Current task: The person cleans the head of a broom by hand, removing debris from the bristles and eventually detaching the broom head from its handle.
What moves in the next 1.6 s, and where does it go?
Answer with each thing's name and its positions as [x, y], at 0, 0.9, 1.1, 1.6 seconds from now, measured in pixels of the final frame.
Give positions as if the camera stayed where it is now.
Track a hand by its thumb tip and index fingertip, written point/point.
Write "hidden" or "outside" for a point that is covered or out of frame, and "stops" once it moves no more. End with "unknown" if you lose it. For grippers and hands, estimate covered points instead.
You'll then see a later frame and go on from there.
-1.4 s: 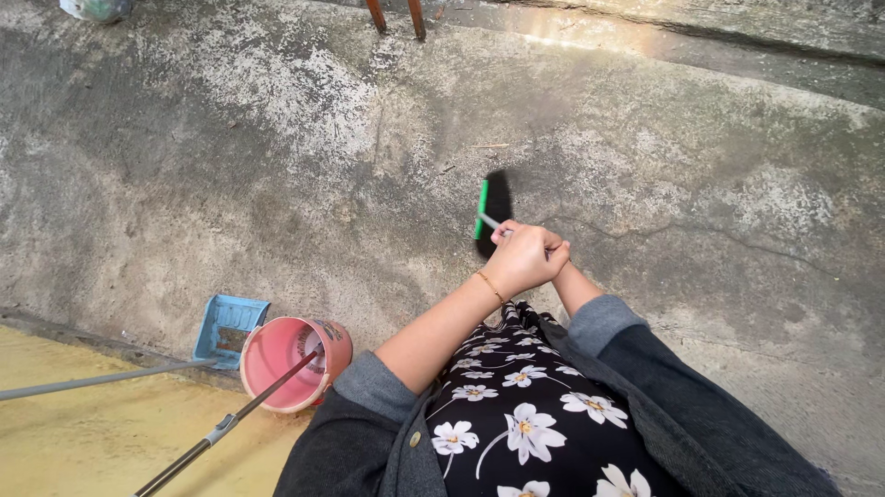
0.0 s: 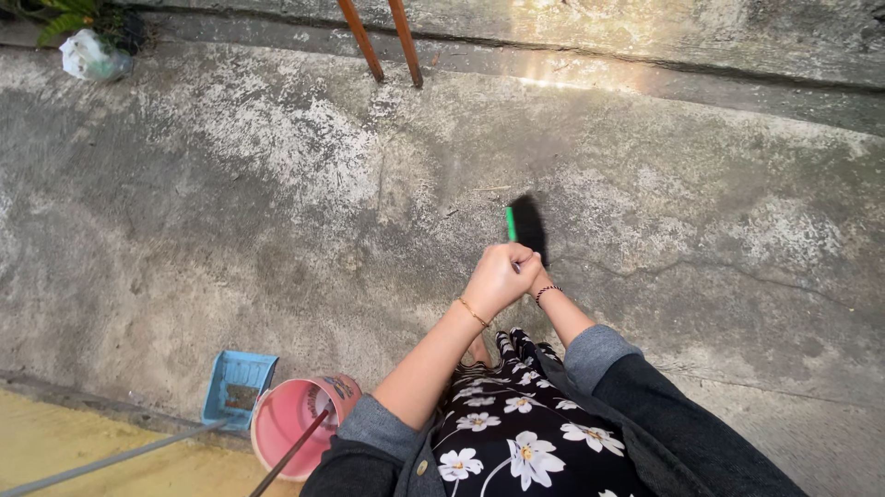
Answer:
green broom with black bristles: [523, 237] [569, 227] [528, 220] [495, 209]
left hand: [537, 257]/[522, 270] [549, 277]/[534, 284] [541, 262]/[523, 271] [528, 241]/[495, 252]
right hand: [503, 260]/[511, 246] [536, 255]/[543, 249] [513, 252]/[510, 244] [492, 235]/[492, 230]

